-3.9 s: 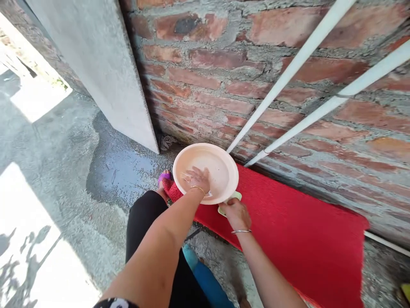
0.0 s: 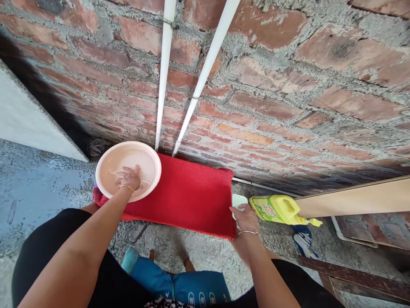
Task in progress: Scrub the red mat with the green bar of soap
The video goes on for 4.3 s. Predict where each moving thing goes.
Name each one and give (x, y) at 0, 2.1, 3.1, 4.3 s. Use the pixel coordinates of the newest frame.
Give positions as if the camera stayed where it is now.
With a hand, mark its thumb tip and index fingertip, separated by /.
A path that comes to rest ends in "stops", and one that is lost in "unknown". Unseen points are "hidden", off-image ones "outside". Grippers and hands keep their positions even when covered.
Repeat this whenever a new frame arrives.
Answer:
pale green bar of soap: hidden (217, 177) (232, 190) hidden

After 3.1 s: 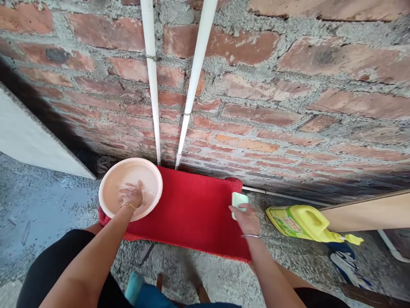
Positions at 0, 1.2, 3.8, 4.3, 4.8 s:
pale green bar of soap: (240, 204) hidden (210, 221) (178, 214) (250, 236)
left hand: (142, 201)/(139, 182) (143, 201)/(139, 181) (142, 202)/(141, 191) stops

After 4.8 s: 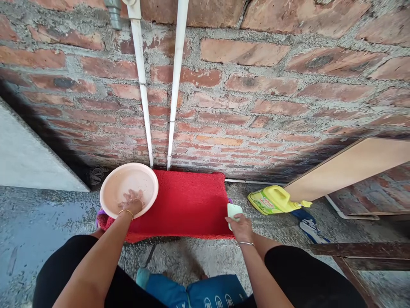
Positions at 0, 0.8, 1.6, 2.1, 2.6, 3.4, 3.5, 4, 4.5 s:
pale green bar of soap: (234, 214) (224, 219) (175, 191) (237, 207) (164, 185) (228, 195) (205, 187) (177, 181) (229, 188)
right hand: (223, 216)/(229, 216) (218, 224)/(221, 225) (171, 200)/(175, 195) (230, 208)/(235, 211) (160, 193)/(163, 190) (216, 195)/(222, 196) (199, 191)/(204, 190) (174, 189)/(178, 186) (222, 190)/(227, 191)

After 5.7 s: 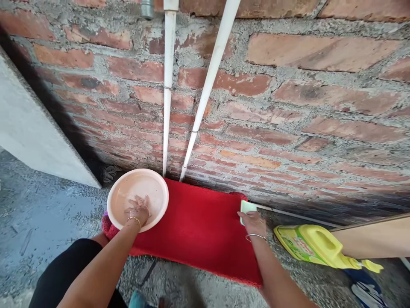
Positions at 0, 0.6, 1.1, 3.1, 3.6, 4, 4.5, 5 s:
pale green bar of soap: (248, 210) (184, 195) (259, 226) (181, 202) (266, 237) (190, 219) (184, 221) (174, 232)
right hand: (238, 210)/(243, 212) (181, 204)/(185, 200) (248, 220)/(254, 225) (177, 213)/(182, 207) (253, 235)/(260, 239) (186, 225)/(191, 223) (177, 228)/(183, 227) unknown

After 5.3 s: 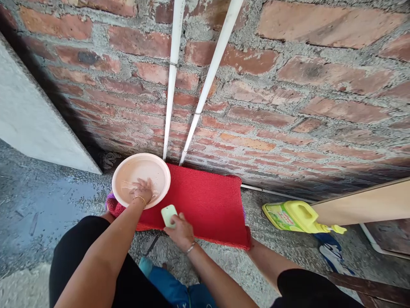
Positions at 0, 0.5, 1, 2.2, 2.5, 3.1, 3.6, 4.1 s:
pale green bar of soap: (170, 216) (219, 221) (198, 223) (173, 210) (167, 207) (201, 206) (224, 207) (176, 189)
right hand: (166, 228)/(170, 224) (213, 225)/(217, 227) (193, 234)/(198, 232) unknown

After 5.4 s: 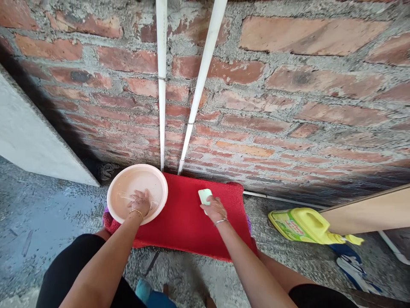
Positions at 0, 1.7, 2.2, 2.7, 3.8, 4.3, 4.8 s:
pale green bar of soap: (206, 198) (193, 186) (194, 187) (240, 201) hidden (171, 196) (234, 214)
right hand: (202, 205)/(206, 201) (190, 191)/(194, 189) (191, 195)/(194, 190) (232, 203)/(236, 203) unknown

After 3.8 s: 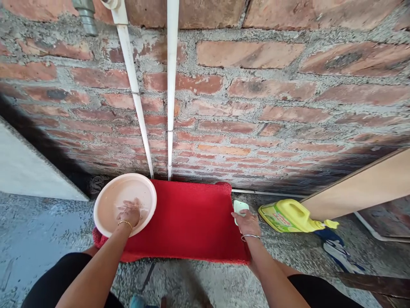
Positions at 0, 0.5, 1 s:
pale green bar of soap: hidden (161, 203) (222, 213)

